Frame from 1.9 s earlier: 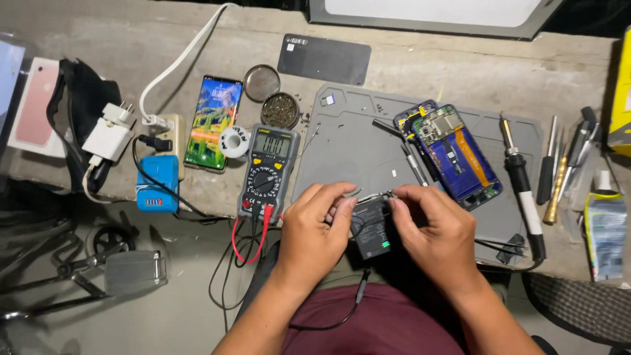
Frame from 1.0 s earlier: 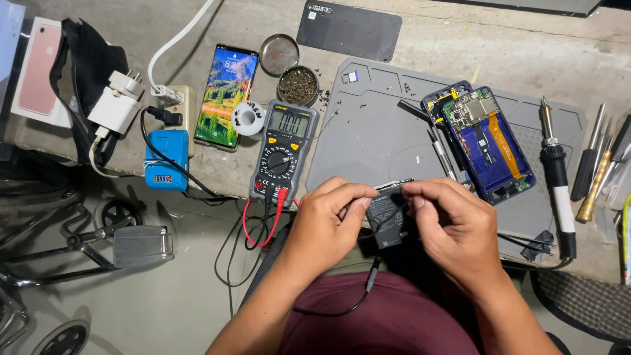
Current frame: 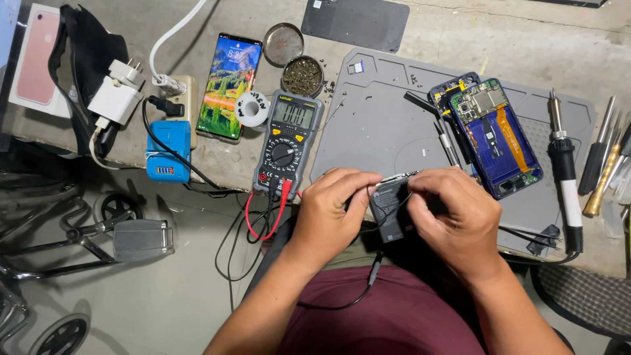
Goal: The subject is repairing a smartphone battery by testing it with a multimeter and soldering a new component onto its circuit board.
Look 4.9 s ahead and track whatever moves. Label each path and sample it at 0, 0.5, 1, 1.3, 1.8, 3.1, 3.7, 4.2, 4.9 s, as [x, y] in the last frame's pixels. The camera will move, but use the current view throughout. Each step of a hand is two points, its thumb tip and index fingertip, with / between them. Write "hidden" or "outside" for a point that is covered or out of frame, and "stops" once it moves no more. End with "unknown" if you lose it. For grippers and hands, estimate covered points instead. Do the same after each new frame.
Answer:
left hand: [372, 184]/[383, 179] [365, 186]/[371, 185] [366, 181]/[374, 183] [366, 180]/[374, 180] stops
right hand: [416, 185]/[409, 187] [414, 184]/[409, 190] [412, 182]/[407, 186] [412, 180]/[409, 180] [414, 179]/[412, 174] [405, 183]/[401, 180] stops

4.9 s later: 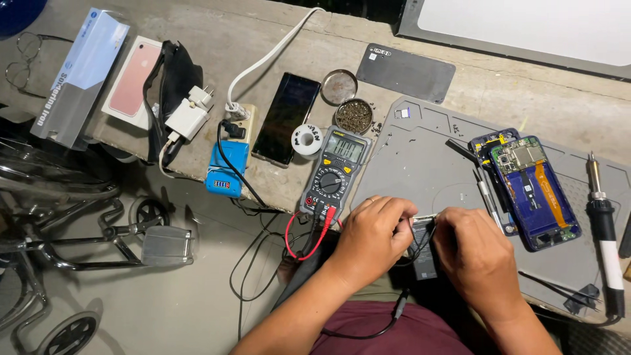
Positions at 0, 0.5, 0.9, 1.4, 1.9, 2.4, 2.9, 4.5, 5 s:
black phone battery: [425, 248] [425, 247] [426, 247] [431, 246] [432, 247] [432, 247] [432, 247] [437, 242] [437, 242]
black cable with thin wire leads: [400, 305] [400, 305] [399, 303] [402, 303] [403, 305] [405, 307] [408, 308] [415, 311] [410, 312]
left hand: [402, 221]/[411, 214] [401, 220]/[410, 213] [402, 220]/[410, 213] [401, 221]/[411, 214] [401, 220]/[412, 213] [401, 220]/[412, 211] [399, 213]/[407, 205] [422, 266]/[436, 266] [424, 257]/[441, 260]
right hand: [442, 223]/[442, 223] [443, 221]/[440, 220] [446, 219]/[444, 220] [459, 233]/[463, 229] [466, 230]/[467, 229] [468, 231]/[470, 229] [468, 228]/[471, 227] [574, 224]/[569, 209] [618, 350]/[617, 351]

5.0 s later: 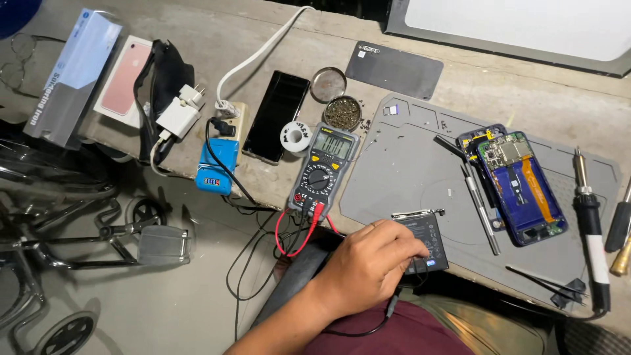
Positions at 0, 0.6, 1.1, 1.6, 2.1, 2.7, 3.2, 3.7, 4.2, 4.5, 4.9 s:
black cable with thin wire leads: [392, 304] [392, 301] [393, 298] [395, 293] [392, 291] [387, 290] stops
left hand: [407, 250]/[423, 253] [408, 255]/[426, 252] [419, 252]/[434, 254] [421, 247]/[439, 248] [401, 220]/[404, 218] [394, 217]/[401, 214] [388, 213]/[397, 209] stops
right hand: [610, 347]/[609, 347] [474, 298]/[473, 315] [435, 255]/[439, 249] [437, 245]/[434, 237] [452, 229]/[450, 226] [435, 225]/[436, 230] [433, 224]/[433, 230] [435, 222]/[433, 227] [438, 223]/[437, 228] [440, 226]/[440, 230] [440, 226]/[438, 225]

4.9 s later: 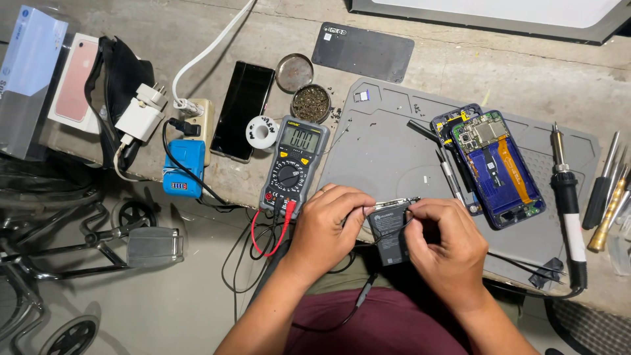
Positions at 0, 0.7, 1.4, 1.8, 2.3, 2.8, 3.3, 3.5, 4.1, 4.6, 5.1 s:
left hand: [367, 205]/[371, 203] [364, 216]/[370, 212] [364, 227]/[372, 225] [357, 208]/[367, 204] [364, 205]/[374, 202] [367, 202]/[374, 196] [365, 202]/[373, 202] [365, 200]/[371, 202] [364, 198]/[368, 208] [362, 197]/[361, 209] [363, 196]/[362, 206]
right hand: [418, 215]/[415, 215] [421, 215]/[417, 211] [415, 231]/[412, 225] [417, 218]/[415, 220] [412, 210]/[406, 209] [413, 210]/[407, 208] [412, 204]/[407, 203] stops

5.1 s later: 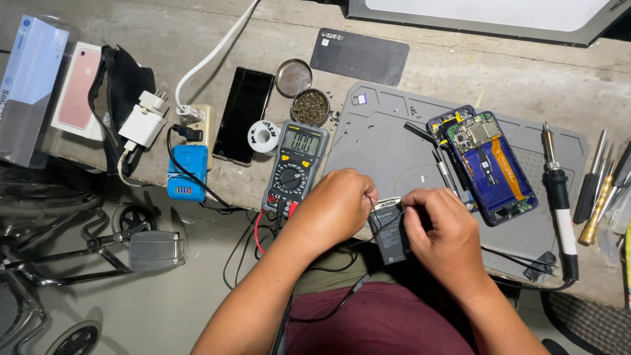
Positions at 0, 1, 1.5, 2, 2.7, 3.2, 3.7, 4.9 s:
black cable with thin wire leads: [359, 284] [353, 285] [351, 288] stops
right hand: [410, 204]/[406, 205] [411, 204]/[406, 203] [409, 202]/[409, 192] [408, 197]/[412, 178] [404, 200]/[407, 180] stops

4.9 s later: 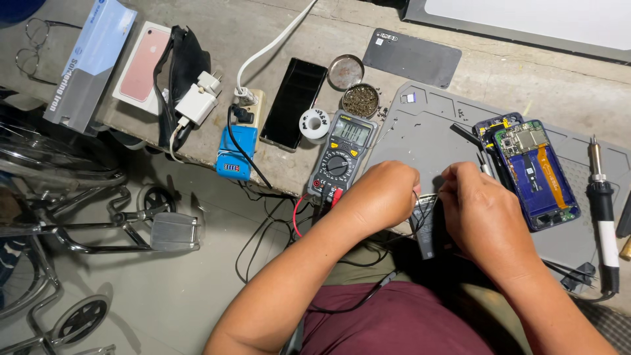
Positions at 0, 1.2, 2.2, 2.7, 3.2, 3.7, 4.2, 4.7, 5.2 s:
black cable with thin wire leads: [385, 280] [385, 280] [388, 281] [388, 276] [391, 264] stops

